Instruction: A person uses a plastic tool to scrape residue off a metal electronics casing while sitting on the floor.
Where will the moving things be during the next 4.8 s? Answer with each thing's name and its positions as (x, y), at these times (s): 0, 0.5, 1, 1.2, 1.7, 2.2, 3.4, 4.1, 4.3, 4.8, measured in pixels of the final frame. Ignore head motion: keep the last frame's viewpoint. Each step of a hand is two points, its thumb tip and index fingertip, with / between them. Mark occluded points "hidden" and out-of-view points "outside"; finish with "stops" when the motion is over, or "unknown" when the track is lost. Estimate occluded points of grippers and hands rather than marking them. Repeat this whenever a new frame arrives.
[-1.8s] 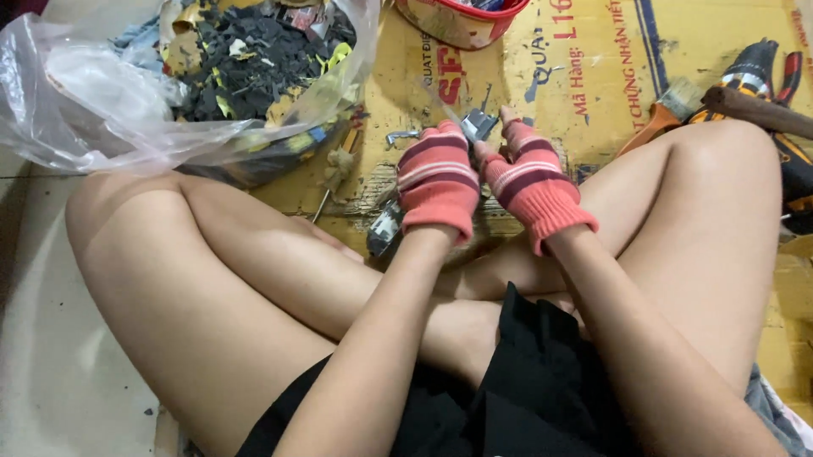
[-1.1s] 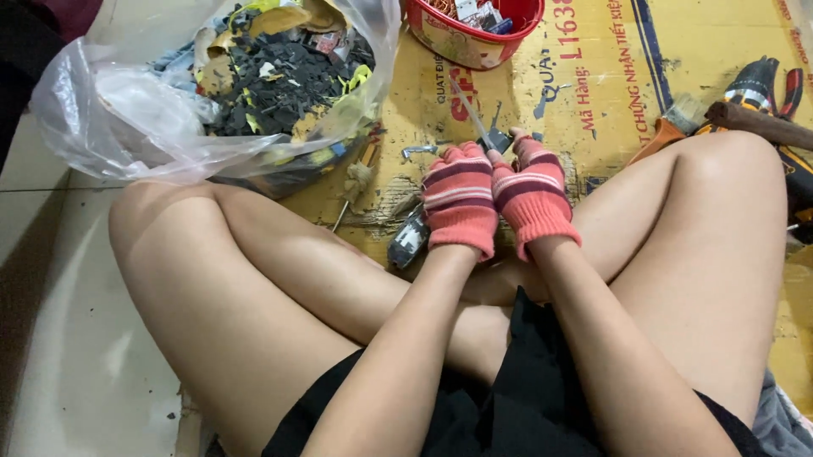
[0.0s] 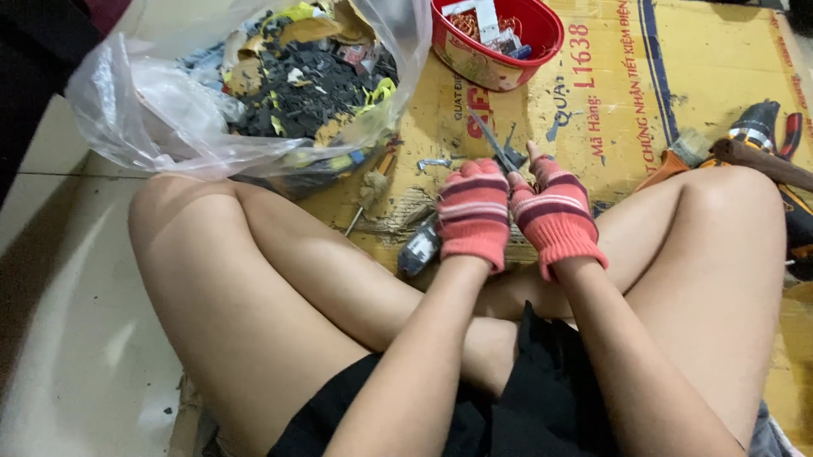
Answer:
gray metal electronics casing: (462, 211) (459, 210) (457, 210) (454, 211) (455, 210) (454, 211) (462, 216) (476, 204) (447, 217) (427, 207)
yellow-handled knife: (511, 170) (507, 163) (508, 165) (502, 163) (544, 192) (548, 211) (594, 164) (617, 166) (588, 166) (588, 173)
left hand: (514, 205)/(485, 175) (513, 201)/(484, 173) (514, 199)/(483, 172) (513, 196)/(481, 170) (513, 194)/(482, 169) (515, 193)/(484, 168) (518, 186)/(482, 164) (451, 142)/(465, 136) (485, 156)/(495, 149) (451, 192)/(457, 189)
right hand: (512, 178)/(529, 155) (509, 168)/(520, 140) (510, 170)/(515, 156) (505, 173)/(507, 164) (548, 187)/(553, 186) (541, 217)/(543, 219) (570, 159)/(582, 165) (606, 185)/(612, 172) (581, 181)/(584, 171) (589, 189)/(576, 176)

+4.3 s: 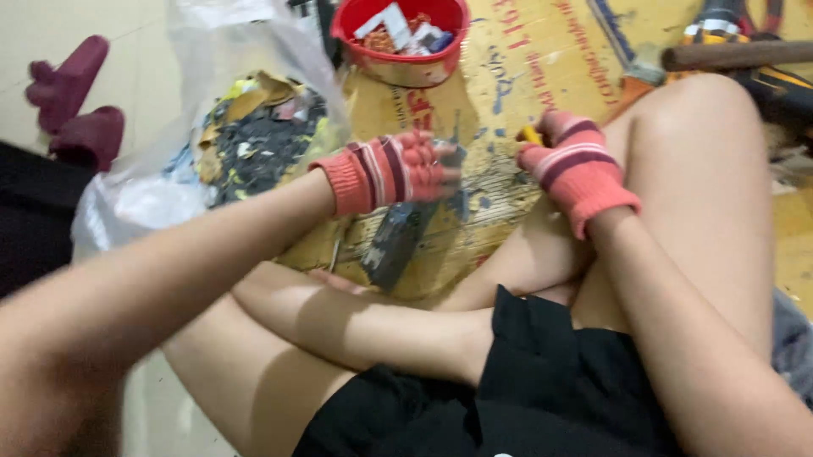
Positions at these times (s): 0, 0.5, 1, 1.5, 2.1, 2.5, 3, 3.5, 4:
gray metal electronics casing: (412, 216) (388, 212) (417, 142) (420, 173) (411, 172) (415, 167) (417, 168) (417, 168) (407, 165)
yellow-handled knife: (527, 132) (524, 140) (573, 118) (477, 189) (435, 217) (435, 208) (438, 203) (438, 201) (438, 192)
left hand: (430, 149)/(437, 140) (404, 192)/(408, 189) (425, 167)/(395, 138) (422, 187)/(401, 137) (368, 156)/(369, 146) (373, 165)/(371, 170) (380, 159)/(376, 169) (382, 152)/(367, 152) (342, 151)/(383, 163)
right hand: (521, 149)/(529, 137) (527, 156)/(517, 145) (581, 108)/(549, 132) (485, 203)/(479, 196) (437, 222)/(434, 212) (429, 211)/(434, 188) (438, 210)/(448, 205) (439, 209)/(447, 203) (442, 200)/(445, 193)

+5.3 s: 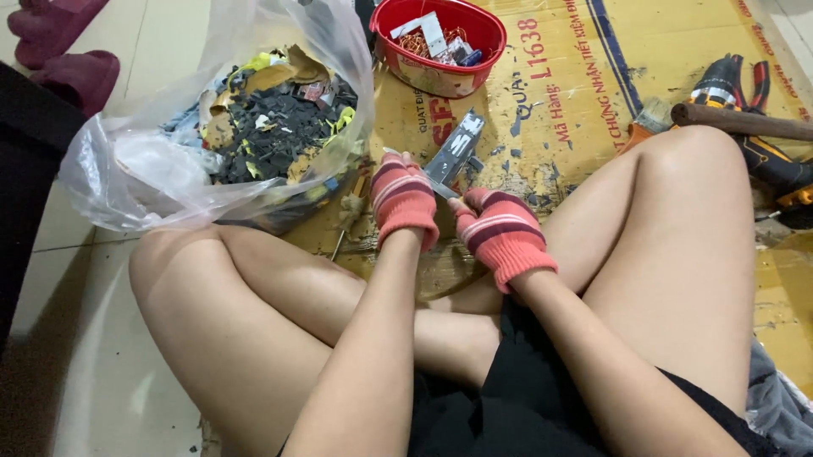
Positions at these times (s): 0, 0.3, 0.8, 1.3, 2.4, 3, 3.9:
yellow-handled knife: (457, 199) (458, 188) (481, 173) (456, 199) (460, 211) (457, 200) (457, 182)
left hand: (405, 139)/(402, 145) (399, 138)/(403, 145) (374, 140)/(390, 144) (372, 145)/(361, 142) (383, 148)/(381, 150) (396, 151)/(401, 162) (395, 151)/(400, 172)
right hand: (456, 210)/(462, 203) (465, 197)/(465, 186) (488, 168)/(493, 170) (459, 201)/(467, 208) (456, 215)/(467, 215) (460, 212)/(464, 210) (461, 188)/(461, 188)

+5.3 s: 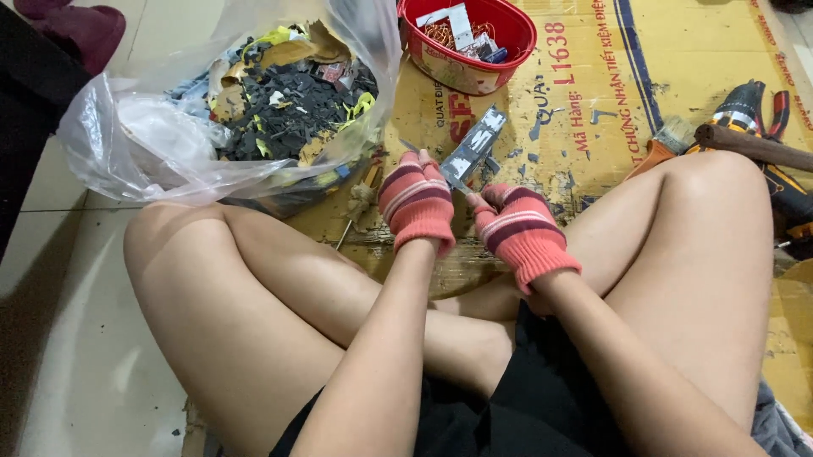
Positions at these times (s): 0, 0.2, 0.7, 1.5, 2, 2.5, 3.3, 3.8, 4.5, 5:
yellow-handled knife: (471, 196) (473, 194) (479, 198) (488, 169) (545, 151) (538, 148) (512, 109) (501, 128) (496, 124) (505, 128)
left hand: (428, 152)/(428, 165) (430, 152)/(427, 158) (427, 148)/(427, 162) (437, 143)/(432, 155) (438, 146)/(434, 160) (439, 147)/(435, 164) (440, 161)/(432, 166) stops
right hand: (477, 200)/(479, 204) (478, 197)/(478, 202) (480, 200)/(486, 211) (491, 181)/(497, 179) (526, 164)/(534, 163) (520, 157)/(529, 159) (518, 93)/(522, 121) (505, 116)/(511, 144) (495, 138)/(508, 147) (505, 141)/(515, 154)

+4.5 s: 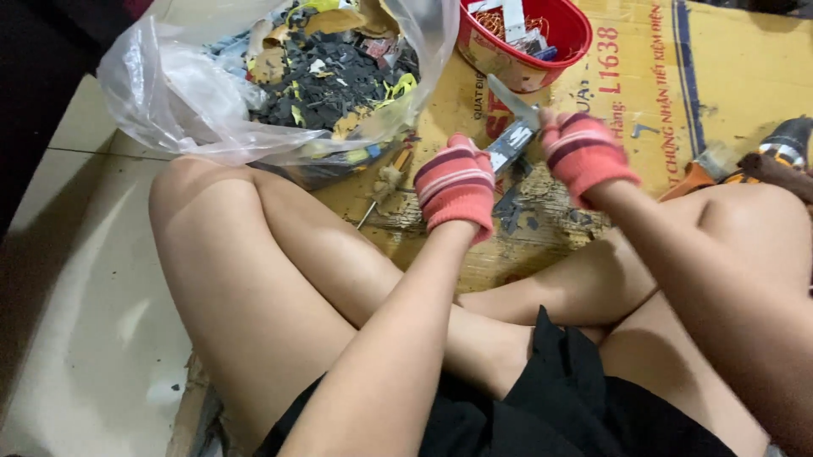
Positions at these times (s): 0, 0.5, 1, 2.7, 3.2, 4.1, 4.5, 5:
yellow-handled knife: (542, 124) (552, 130) (539, 125) (529, 147) (538, 140) (559, 150) (542, 175) (559, 170)
right hand: (541, 139)/(550, 150) (552, 143)/(557, 158) (545, 116)/(553, 147) (533, 153)/(538, 170) (533, 142)/(539, 171) (585, 147)/(585, 137) (580, 165)/(586, 153) (583, 173)/(599, 161)

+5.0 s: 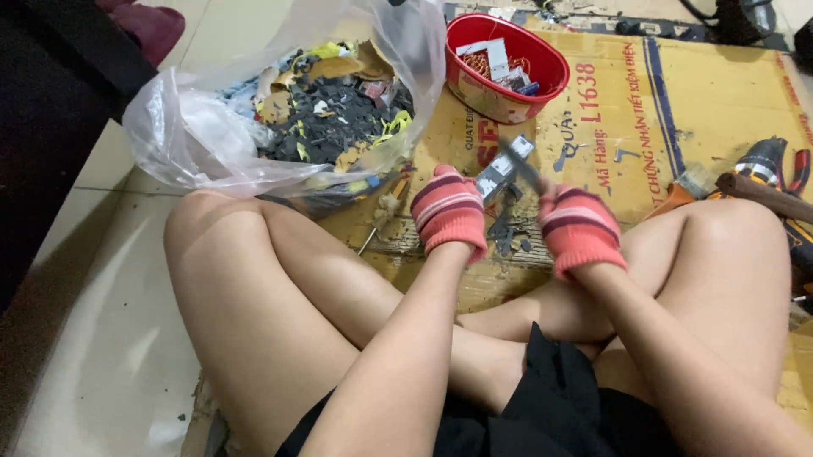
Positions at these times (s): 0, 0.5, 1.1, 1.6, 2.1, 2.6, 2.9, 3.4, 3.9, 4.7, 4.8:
yellow-handled knife: (542, 188) (551, 188) (567, 160) (521, 185) (515, 188) (509, 192) (530, 177) (512, 196) (508, 217) (553, 245) (549, 245)
right hand: (565, 190)/(578, 178) (559, 198)/(577, 192) (558, 160)/(570, 166) (518, 200)/(527, 207) (509, 194)/(518, 211) (505, 199)/(516, 216) (523, 176)/(518, 200) (507, 202)/(511, 207) (508, 232)/(519, 220) (579, 290)/(553, 254) (557, 281)/(549, 258)

